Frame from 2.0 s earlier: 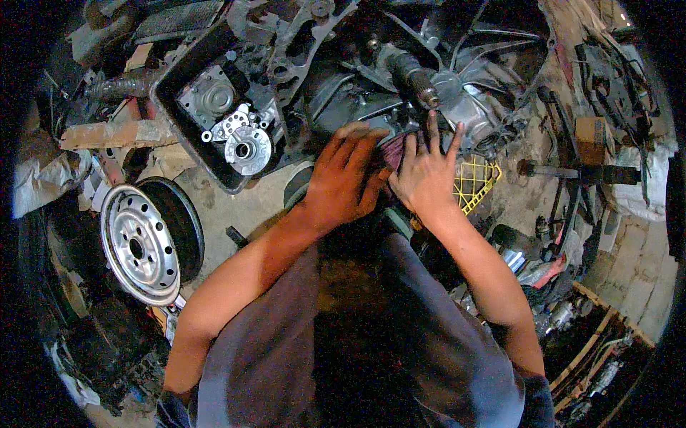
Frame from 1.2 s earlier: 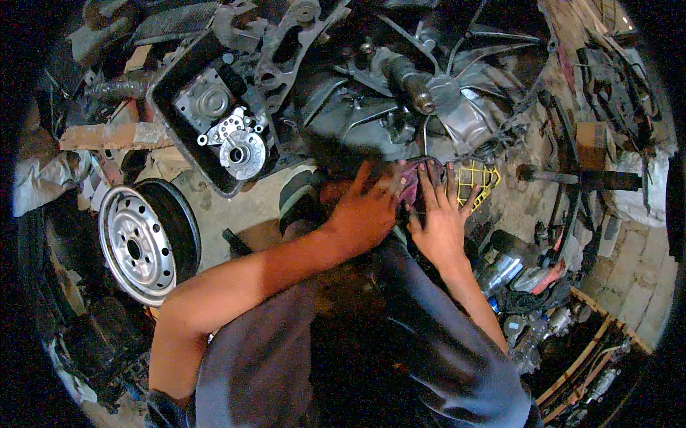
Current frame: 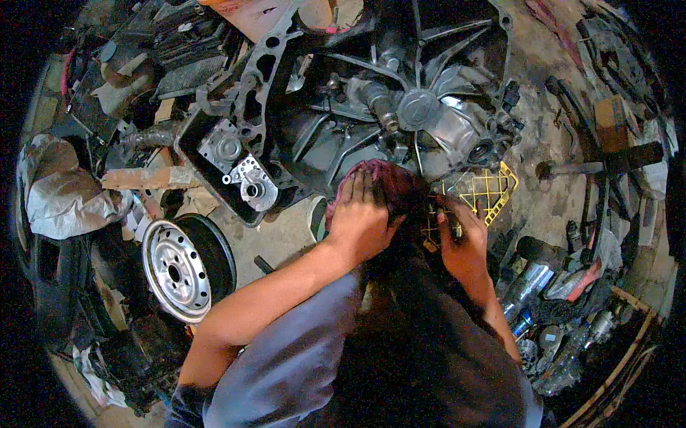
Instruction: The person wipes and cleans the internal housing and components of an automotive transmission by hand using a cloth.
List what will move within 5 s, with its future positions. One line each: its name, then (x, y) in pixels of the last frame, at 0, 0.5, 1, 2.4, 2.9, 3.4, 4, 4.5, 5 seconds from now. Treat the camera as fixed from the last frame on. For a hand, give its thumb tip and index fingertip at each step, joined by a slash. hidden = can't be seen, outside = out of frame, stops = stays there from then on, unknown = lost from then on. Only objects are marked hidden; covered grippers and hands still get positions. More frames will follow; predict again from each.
maroon cloth rag: (388, 184) (393, 180) (398, 176) (414, 170) (414, 172) (415, 170) (410, 179) (421, 176) (422, 179)
thin metal scraper tool: (437, 208) (439, 211) (445, 213) (444, 216) (443, 219) (447, 221) (447, 218) (448, 226) (446, 225)
left hand: (393, 212)/(383, 178) (415, 207)/(394, 165) (412, 202)/(390, 164) (426, 188)/(394, 136) (425, 192)/(396, 146) (425, 183)/(393, 140) (409, 214)/(395, 163) (419, 191)/(411, 147) (416, 192)/(410, 154)
right hand: (445, 217)/(444, 203) (442, 221)/(440, 208) (450, 222)/(447, 211) (449, 224)/(446, 215) (446, 227)/(442, 218) (449, 228)/(446, 219) (449, 226)/(446, 216) (448, 234)/(446, 226) (445, 234)/(443, 226)

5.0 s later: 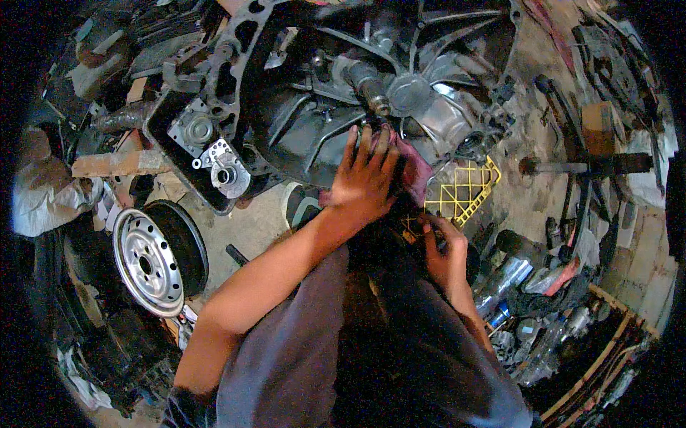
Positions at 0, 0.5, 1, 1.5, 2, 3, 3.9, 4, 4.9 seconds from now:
maroon cloth rag: (405, 168) (398, 173) (346, 200) (252, 190) (272, 201) stops
thin metal scraper tool: (429, 217) (428, 216) (430, 212) (459, 190) (448, 174) (458, 180) (421, 206) (417, 206) (396, 195)
left hand: (398, 181)/(394, 141) (382, 194)/(390, 167) (292, 213)/(296, 200) (216, 207)/(194, 190) (351, 223)/(371, 199) (365, 231)/(390, 211) (414, 204)/(416, 186) (411, 203)/(413, 186) (375, 180)/(367, 178)
right hand: (427, 226)/(425, 218) (428, 225)/(426, 216) (432, 219)/(432, 206) (465, 194)/(463, 187) (443, 184)/(448, 168) (455, 192)/(457, 178) (421, 229)/(406, 205) (420, 231)/(403, 206) (410, 212)/(408, 201)

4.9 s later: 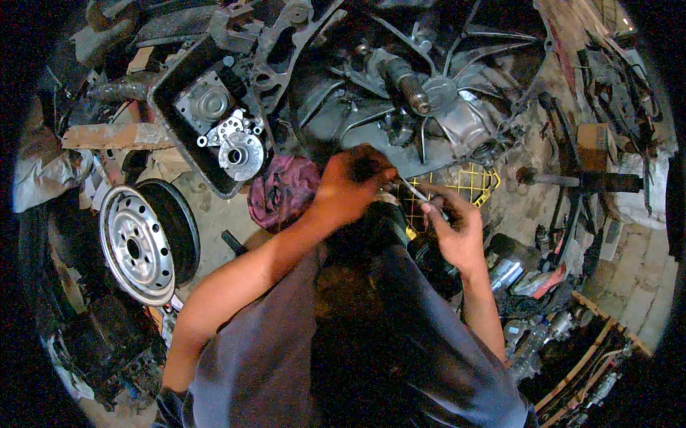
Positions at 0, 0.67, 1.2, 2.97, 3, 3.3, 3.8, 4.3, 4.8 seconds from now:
thin metal scraper tool: (414, 190) (441, 152) (434, 158) (441, 157) (440, 160) (447, 153) (433, 155) (430, 159) (430, 146)
left hand: (396, 174)/(387, 171) (368, 153)/(374, 134) (363, 153)/(369, 136) stops
right hand: (425, 208)/(422, 198) (437, 154)/(439, 146) (429, 161)/(429, 150) (430, 155)/(434, 154) (429, 155)/(433, 154) (437, 150)/(440, 147) (428, 153)/(429, 143) (427, 157)/(427, 146) (431, 155)/(436, 133)

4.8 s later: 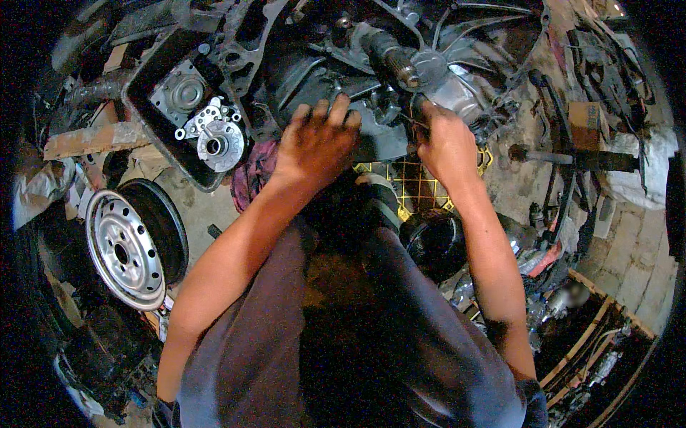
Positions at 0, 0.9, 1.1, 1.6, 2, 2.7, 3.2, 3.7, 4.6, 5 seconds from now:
thin metal scraper tool: (418, 123) (405, 120) (416, 142) (401, 129) (388, 135) (391, 133) (396, 128) (397, 123) (398, 114) (401, 113)
left hand: (346, 136)/(350, 116) (342, 137)/(340, 112) (342, 133)/(332, 110) (337, 125)/(326, 109) (336, 127)/(325, 108) (337, 126)/(327, 109) (338, 126)/(328, 109) (339, 128)/(328, 110) (341, 129)/(330, 111) (343, 127)/(333, 113)
right hand: (420, 132)/(425, 109) (403, 140)/(405, 128) (417, 146)/(420, 133) (400, 144)/(404, 128) (386, 155)/(391, 135) (390, 147)/(398, 130) (391, 144)/(399, 127) (393, 140)/(401, 121) (394, 139)/(401, 116) (396, 138)/(399, 115)

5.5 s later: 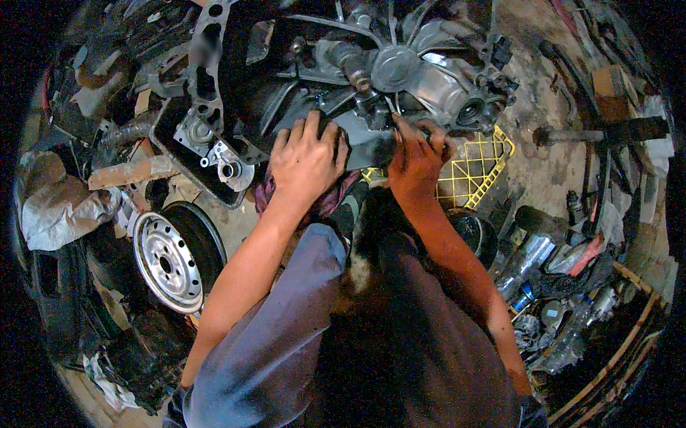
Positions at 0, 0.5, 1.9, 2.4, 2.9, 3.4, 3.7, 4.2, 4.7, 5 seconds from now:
maroon cloth rag: (330, 197) (330, 197) (330, 197) (330, 197) (330, 197) (330, 197) (330, 197) (330, 197) (302, 184) (318, 185)
thin metal scraper tool: (394, 117) (383, 118) (396, 117) (392, 119) (389, 120) (387, 121) (388, 120) (421, 177) (449, 170) (441, 171)
left hand: (342, 144)/(330, 124) (343, 143)/(331, 124) (338, 139)/(329, 128) (342, 143)/(331, 124) (338, 137)/(328, 127) (339, 138)/(329, 128) (339, 139)/(329, 129) (334, 208)/(332, 196) (318, 204)/(313, 191) (327, 198)/(322, 182)
right hand: (394, 144)/(387, 120) (389, 153)/(382, 124) (404, 143)/(397, 120) (402, 145)/(395, 120) (400, 147)/(392, 121) (400, 150)/(390, 123) (401, 143)/(393, 122) (428, 186)/(427, 177) (459, 175)/(457, 171) (446, 170)/(449, 164)

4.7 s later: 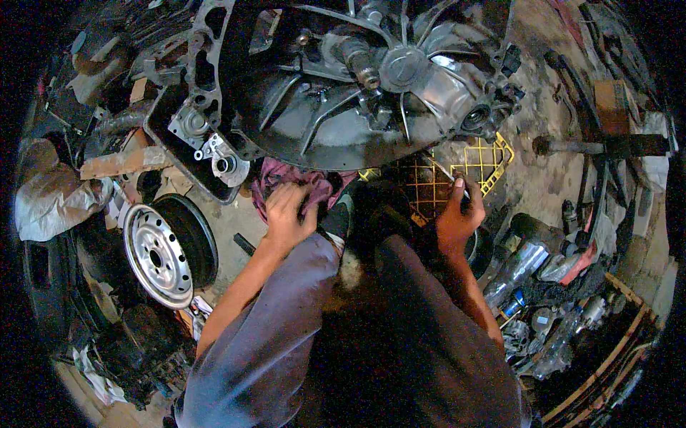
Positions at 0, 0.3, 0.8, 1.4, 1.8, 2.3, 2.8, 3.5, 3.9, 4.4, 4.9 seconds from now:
maroon cloth rag: (298, 182) (316, 185) (360, 153) (300, 165) (296, 168) (297, 169) (294, 170) stops
thin metal scraper tool: (448, 174) (440, 175) (435, 170) (443, 175) (479, 181) (443, 174) (435, 168) (432, 177) (436, 172) (428, 161) (460, 166)
left hand: (313, 202)/(309, 189) (324, 199)/(320, 182) (353, 139)/(360, 118) (367, 155)/(369, 147) (375, 164)/(373, 161) (375, 162)/(374, 157) (374, 162)/(372, 158) (375, 160)/(375, 155) (376, 161)/(375, 157) (373, 161)/(371, 158) (374, 158)/(368, 155)
right hand: (459, 180)/(457, 175) (445, 174)/(448, 167) (438, 178)/(444, 167) (441, 184)/(447, 166) (474, 195)/(470, 173) (440, 169)/(432, 155) (429, 170)/(424, 147) (431, 176)/(420, 152) (432, 179)/(421, 148) (428, 164)/(417, 139) (447, 156)/(448, 143)

